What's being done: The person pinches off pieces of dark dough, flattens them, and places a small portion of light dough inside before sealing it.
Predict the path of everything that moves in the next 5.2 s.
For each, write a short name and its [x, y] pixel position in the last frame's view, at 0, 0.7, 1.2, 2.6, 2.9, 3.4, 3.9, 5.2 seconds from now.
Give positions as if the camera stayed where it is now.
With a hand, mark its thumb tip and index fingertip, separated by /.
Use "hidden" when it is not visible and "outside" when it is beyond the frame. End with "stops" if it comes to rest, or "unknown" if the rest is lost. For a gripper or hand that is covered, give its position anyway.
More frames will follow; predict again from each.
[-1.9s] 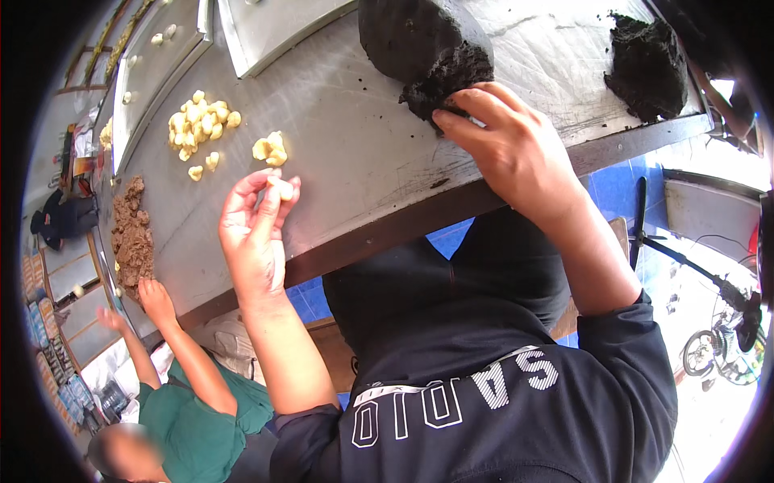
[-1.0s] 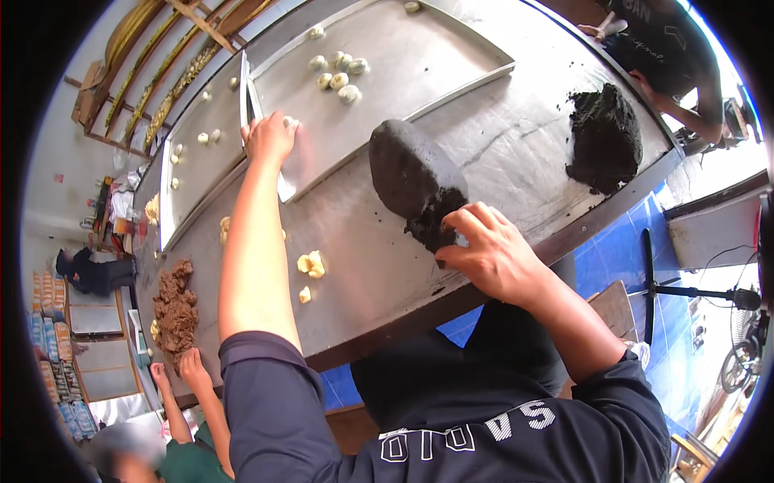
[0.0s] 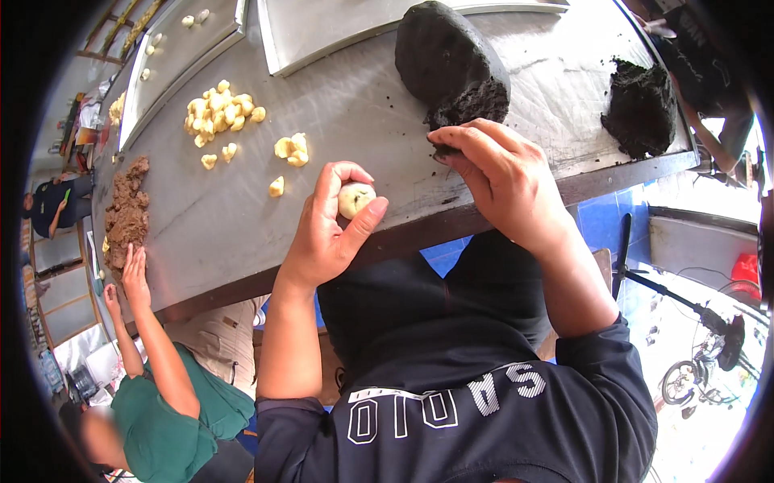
filled pale dough ball: [356, 199] [363, 211] [360, 220] [384, 195] [374, 214] [371, 206] [371, 208] hidden
pale yellow dough piece: [277, 186] [277, 186] [277, 186] [277, 186] [277, 186] [277, 186] [277, 186] [322, 194]
left hand: [384, 206]/[367, 180] [420, 240]/[369, 202] [406, 228]/[372, 211] [379, 197]/[379, 138] [375, 213]/[372, 166] [373, 207]/[368, 165] [368, 189]/[355, 192] [314, 196]/[305, 173]
right hand: [453, 159]/[434, 143] [395, 223]/[386, 197] [394, 212]/[377, 178] [483, 173]/[471, 146] [461, 174]/[445, 159] [478, 185]/[460, 161] [478, 162]/[452, 141] [465, 169]/[462, 146]

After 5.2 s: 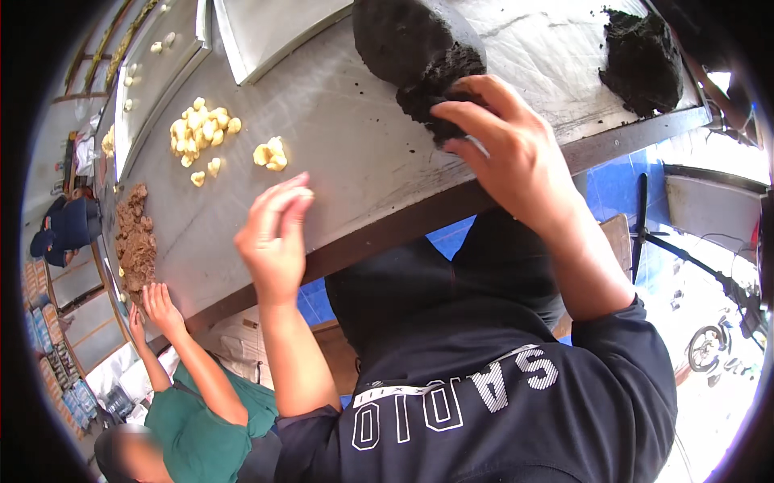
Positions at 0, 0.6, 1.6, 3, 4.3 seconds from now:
pale yellow dough piece: [307, 193] [334, 182] [323, 195] [328, 194] [359, 190]
small portion of dark dough: hidden [455, 129] [461, 135] [422, 157] [360, 190]
left hand: [302, 194]/[289, 173] [336, 203]/[332, 175] [326, 196]/[319, 174] [311, 185]/[306, 178] [411, 218]/[376, 189]
right hand: [454, 146]/[446, 122] [471, 146]/[462, 115] [464, 143]/[474, 126] [432, 174]/[419, 150] [447, 168]/[445, 109]

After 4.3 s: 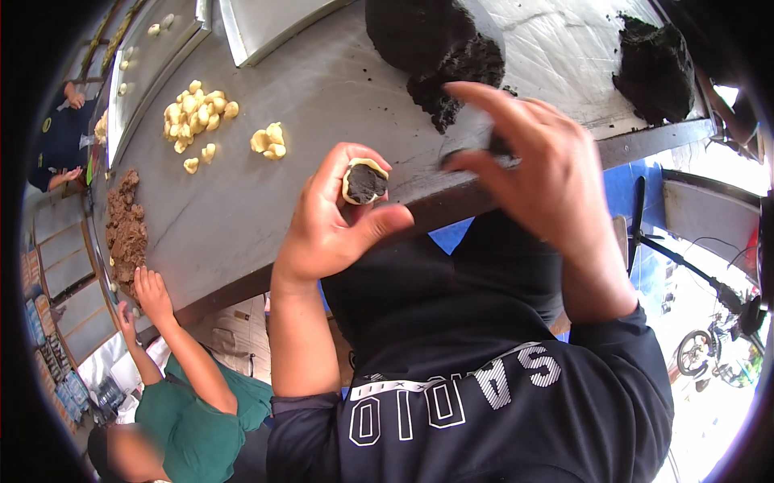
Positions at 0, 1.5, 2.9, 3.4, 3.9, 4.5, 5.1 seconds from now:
pale yellow dough piece: [364, 182] [384, 207] [360, 169] [357, 182] [353, 186] [292, 126] [236, 71]
small portion of dark dough: [364, 182] [385, 201] hidden hidden hidden hidden hidden
left hand: [418, 214]/[380, 181] [442, 218]/[392, 193] [355, 162]/[347, 118] [357, 174]/[350, 136] [367, 200]/[343, 155] [366, 138]/[357, 134] [205, 121]/[210, 103]
right hand: [457, 163]/[459, 101] [409, 187]/[405, 144] [471, 131]/[452, 114] [452, 116]/[450, 107] [471, 138]/[445, 104] [460, 155]/[428, 127] [466, 148]/[445, 125]

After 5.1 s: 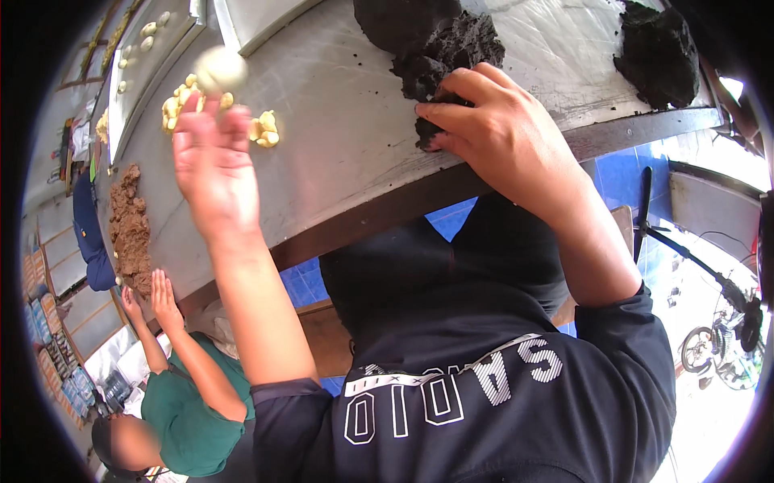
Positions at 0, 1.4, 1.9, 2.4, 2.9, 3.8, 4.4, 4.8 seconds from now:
pale yellow dough piece: hidden [300, 151] [323, 175] [320, 168] [336, 173] [335, 155] [351, 186] [350, 175]
small portion of dark dough: [432, 127] [389, 132] [413, 144] [427, 114] [437, 103] [370, 155] [357, 189] [350, 174]
left hand: [193, 118]/[198, 101] [300, 149]/[296, 132] [326, 178]/[313, 153] [339, 185]/[328, 162] [370, 58]/[351, 79] [312, 166]/[295, 139] [411, 207]/[364, 173] [339, 198]/[366, 167]
right hand: [455, 132]/[431, 108] [423, 157]/[410, 147] [458, 174]/[431, 157] [440, 131]/[432, 109] [449, 123]/[447, 100] [393, 173]/[386, 151] [390, 199]/[372, 174] [435, 123]/[419, 94]

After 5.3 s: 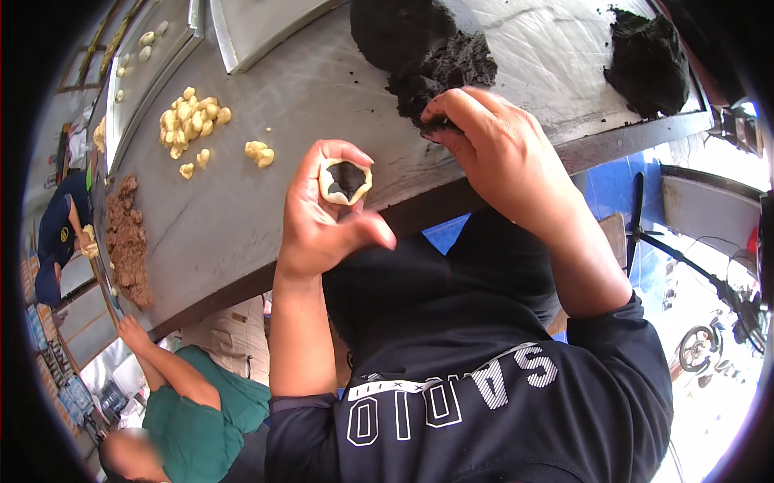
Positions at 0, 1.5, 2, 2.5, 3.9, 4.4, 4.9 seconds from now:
pale yellow dough piece: [346, 181] [336, 199] [348, 178] [350, 204] hidden hidden hidden
pale yellow dough piece: hidden hidden hidden hidden [251, 152] [273, 180] [306, 195]
small portion of dark dough: hidden [475, 108] [420, 123] [455, 127] [439, 125] [438, 114] [446, 110]
left hand: [387, 192]/[362, 170] [318, 167]/[338, 193] [349, 169]/[333, 119] [354, 202]/[345, 162] [259, 152]/[237, 139] [272, 188]/[265, 172] [291, 193]/[287, 179]
right hand: [437, 139]/[436, 132] [488, 132]/[468, 107] [439, 144]/[435, 137] [471, 150]/[453, 129] [448, 148]/[433, 127] [447, 134]/[434, 106] [461, 137]/[458, 117]

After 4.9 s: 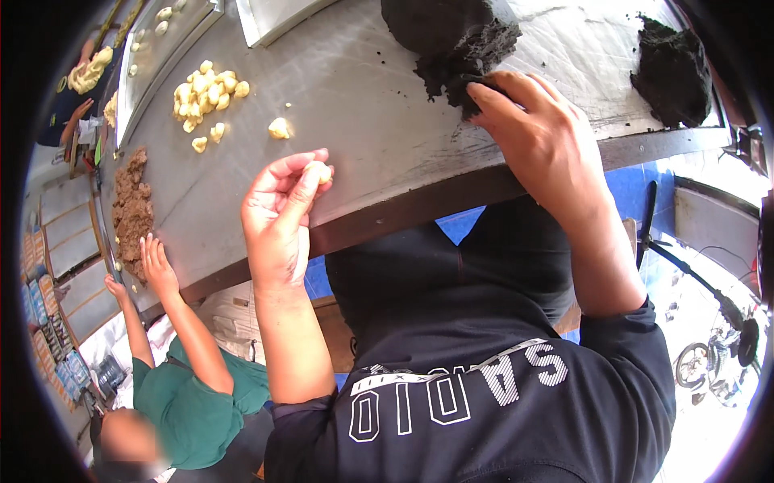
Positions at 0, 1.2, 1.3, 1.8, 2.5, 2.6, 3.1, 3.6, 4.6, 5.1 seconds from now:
pale yellow dough piece: [324, 174] [350, 172] [347, 171] [337, 167] [334, 167] [336, 156] [354, 170] [371, 212] [385, 217] [380, 201]
small portion of dark dough: [474, 99] [465, 97] [450, 102] [452, 135] [379, 171] [365, 151] [362, 176] [371, 211] [388, 212] [379, 196]
left hand: [308, 171]/[305, 157] [414, 89]/[387, 96] [384, 63]/[365, 75] [316, 166]/[310, 164] [309, 157]/[299, 136] [310, 152]/[305, 129] [381, 160]/[360, 147] [426, 220]/[383, 186] [424, 239]/[403, 197] [424, 201]/[399, 176]
right hand: [487, 127]/[486, 107] [477, 128]/[475, 105] [455, 126]/[456, 110] [473, 151]/[453, 112] [399, 189]/[395, 180] [387, 174]/[387, 162] [388, 199]/[376, 180] [384, 189]/[343, 146] [405, 201]/[362, 141] [402, 185]/[366, 136]

